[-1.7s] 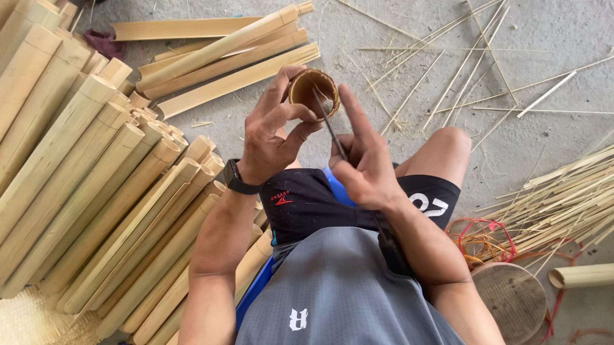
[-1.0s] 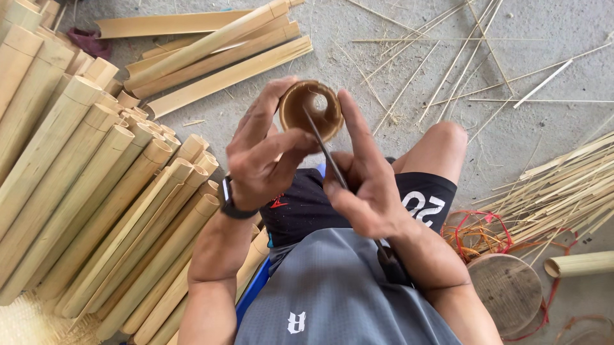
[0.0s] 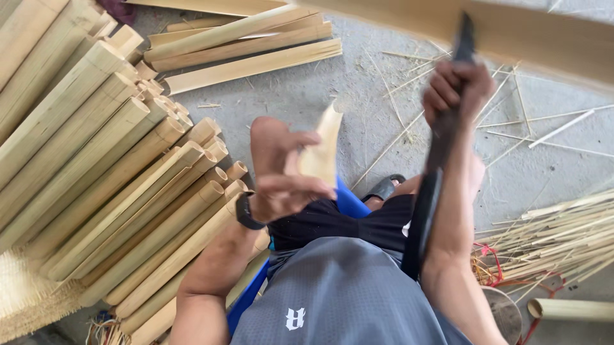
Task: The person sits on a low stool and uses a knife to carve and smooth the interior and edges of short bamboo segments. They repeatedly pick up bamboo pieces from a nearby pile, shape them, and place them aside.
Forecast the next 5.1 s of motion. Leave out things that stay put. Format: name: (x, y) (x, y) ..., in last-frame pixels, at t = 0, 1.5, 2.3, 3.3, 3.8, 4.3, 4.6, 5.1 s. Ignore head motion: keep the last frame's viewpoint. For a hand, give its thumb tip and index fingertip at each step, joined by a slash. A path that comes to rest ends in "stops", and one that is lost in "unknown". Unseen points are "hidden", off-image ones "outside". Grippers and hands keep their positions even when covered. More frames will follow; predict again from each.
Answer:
long knife with black handle: (441, 144) (371, 188) (374, 183) (370, 180) (389, 183) (378, 188) (382, 201) (384, 183)
bamboo segment: (321, 153) (343, 110) (350, 115) (345, 109) (367, 121) (372, 124) (373, 137) (374, 125)
split bamboo half: (470, 29) (262, 14) stops
left hand: (331, 197)/(327, 188) (358, 134)/(351, 125) (364, 137)/(362, 128) (352, 133)/(350, 126) (361, 140)/(360, 130) (370, 146)/(375, 132) (366, 167)/(363, 158) (365, 146)/(365, 136)
right hand: (455, 53)/(463, 74) (358, 174)/(366, 112) (365, 177)/(378, 110) (356, 167)/(371, 98) (376, 171)/(394, 101) (368, 175)/(396, 108) (371, 188)/(394, 112) (374, 178)/(399, 111)

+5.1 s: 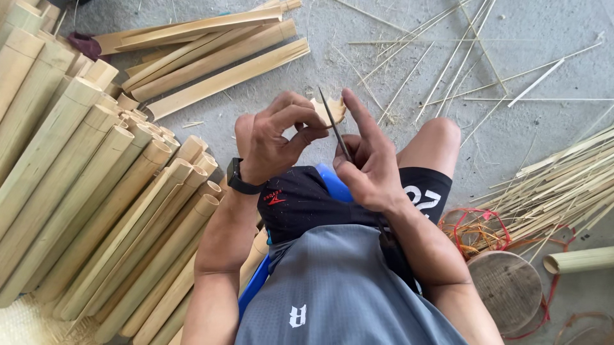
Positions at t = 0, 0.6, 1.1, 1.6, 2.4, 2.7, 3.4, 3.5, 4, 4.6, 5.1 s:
bamboo segment: (328, 110) (329, 114) (326, 108) (327, 111) (330, 94) (334, 94) (325, 104) (325, 103) (329, 108) (328, 94) (325, 96)
left hand: (325, 132)/(322, 122) (329, 137)/(333, 121) (318, 123)/(318, 117) (321, 134)/(324, 120) (318, 117)/(317, 111) (328, 112)/(322, 104) (319, 126)/(315, 120) (320, 126)/(317, 118) (320, 133)/(319, 124) (323, 119)/(314, 109) (319, 122)/(317, 113)
right hand: (342, 161)/(352, 93) (334, 167)/(348, 84) (331, 142)/(344, 77) (334, 166)/(355, 90) (334, 145)/(350, 71) (322, 119)/(323, 85) (331, 157)/(352, 81) (332, 157)/(352, 80) (334, 165)/(343, 71) (342, 159)/(353, 81) (335, 163)/(351, 82)

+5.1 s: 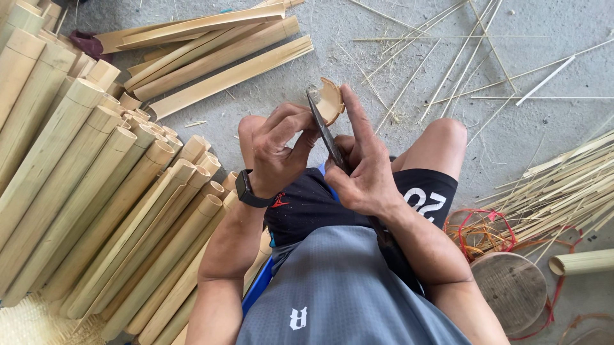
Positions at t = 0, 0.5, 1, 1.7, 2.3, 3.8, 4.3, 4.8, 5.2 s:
long knife with black handle: (344, 171) (350, 184) (354, 172) (346, 154) (343, 152) (372, 179) (371, 193) (377, 193) (386, 194)
bamboo segment: (328, 102) (337, 109) (270, 117) (265, 105) (303, 84) hidden (213, 18) stops
bamboo tube: hidden hidden hidden hidden hidden hidden (168, 261) (169, 267) (150, 116)
left hand: (322, 127)/(320, 119) (321, 140)/(317, 138) (320, 85)/(317, 79) (319, 109)/(312, 101) (317, 110)/(316, 99) unknown
right hand: (338, 168)/(355, 87) (331, 177)/(343, 79) (321, 118)/(332, 66) (338, 151)/(353, 70) (331, 150)/(342, 68) (347, 151)/(350, 116) (342, 164)/(338, 145) (349, 164)/(348, 144) (360, 163)/(355, 144)

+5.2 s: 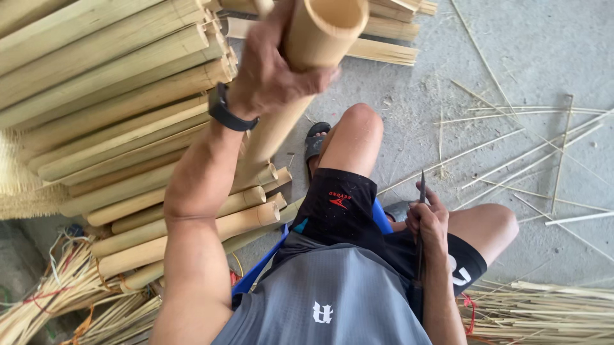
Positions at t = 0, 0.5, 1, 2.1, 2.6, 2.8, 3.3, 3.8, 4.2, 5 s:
long knife with black handle: (420, 244) (462, 259) (491, 247) (494, 244) (464, 210) (461, 210) (457, 210) (482, 229) (452, 210) (459, 212)
bamboo tube: (302, 67) (467, 76) (504, 136) (509, 103) (503, 126) (496, 126) (493, 129) (489, 143) (502, 125) (494, 133)
left hand: (333, 85)/(329, 8) (488, 120)/(490, 31) (499, 171)/(535, 96) (499, 124)/(499, 92) (490, 160)/(503, 143) (478, 162)/(495, 145) (474, 163)/(491, 151) (474, 167)/(481, 155) (483, 154)/(490, 139) (475, 164)/(491, 153)
right hand: (414, 204)/(416, 183) (468, 216)/(474, 176) (482, 218)/(562, 148) (495, 206)/(524, 143) (459, 195)/(540, 143) (455, 196)/(537, 143) (452, 199)/(532, 148) (476, 204)/(562, 135) (450, 192)/(504, 138) (453, 198)/(532, 145)

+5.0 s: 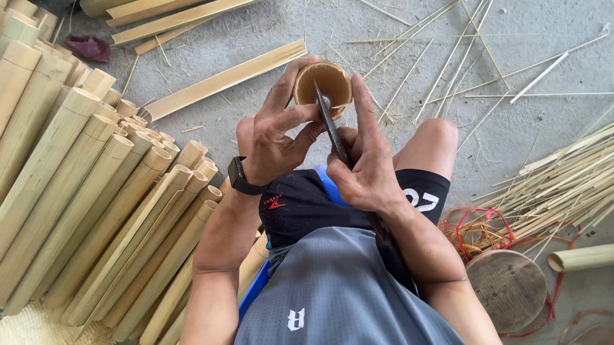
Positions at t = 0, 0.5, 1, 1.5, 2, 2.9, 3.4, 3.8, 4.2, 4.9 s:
long knife with black handle: (349, 168) (358, 174) (347, 167) (350, 174) (346, 173) (351, 174) (353, 166) (344, 167) (353, 182) (342, 171)
bamboo tube: (322, 90) (324, 86) (320, 94) (320, 98) (316, 97) (312, 91) (317, 93) (314, 93) (308, 94) (314, 95)
left hand: (331, 123)/(328, 108) (331, 123)/(324, 112) (329, 128)/(325, 114) (329, 137)/(321, 121) (321, 131)/(315, 117) (320, 120)/(310, 110) (324, 125)/(318, 112) (324, 124)/(321, 109) (318, 123)/(309, 111) (323, 126)/(317, 113)
right hand: (340, 159)/(365, 79) (333, 137)/(345, 75) (341, 162)/(365, 81) (332, 166)/(352, 77) (339, 169)/(356, 90) (336, 152)/(350, 79) (343, 160)/(354, 85) (336, 159)/(351, 79) (321, 140)/(334, 72) (334, 163)/(353, 81)

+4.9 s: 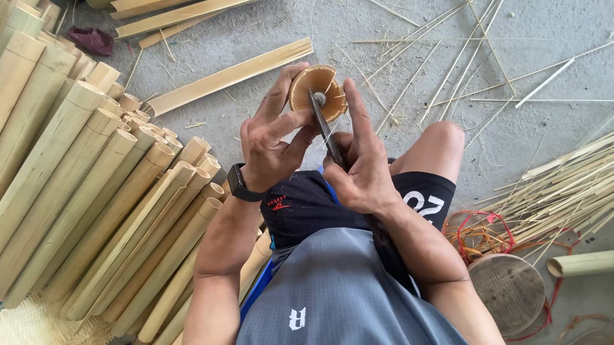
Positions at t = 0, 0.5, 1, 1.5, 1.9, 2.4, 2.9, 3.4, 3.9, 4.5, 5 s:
long knife with black handle: (344, 171) (354, 188) (343, 172) (351, 183) (348, 170) (341, 171) (351, 190) (383, 182) (349, 110) (369, 187) (338, 167)
bamboo tube: (318, 94) (315, 95) (316, 99) (325, 110) (310, 93) (315, 100) (305, 95) (281, 110) (291, 160) (277, 92) (295, 93)
split bamboo half: hidden hidden hidden hidden hidden hidden hidden (379, 110) outside (137, 29) (137, 29)
left hand: (326, 125)/(320, 112) (320, 125)/(312, 114) (325, 129)/(316, 117) (330, 139)/(321, 130) (314, 128)/(309, 118) (321, 130)/(314, 119) (314, 126)/(306, 115) (288, 141)/(279, 133) (308, 195)/(302, 188) (304, 123)/(291, 113) (312, 122)/(305, 115)
right hand: (336, 162)/(356, 81) (319, 132)/(322, 90) (334, 167)/(359, 85) (338, 175)/(364, 85) (331, 153)/(341, 89) (335, 169)/(358, 89) (325, 149)/(336, 83) (356, 113)/(357, 122) (305, 16)/(322, 26) (343, 158)/(336, 97) (326, 160)/(322, 98)

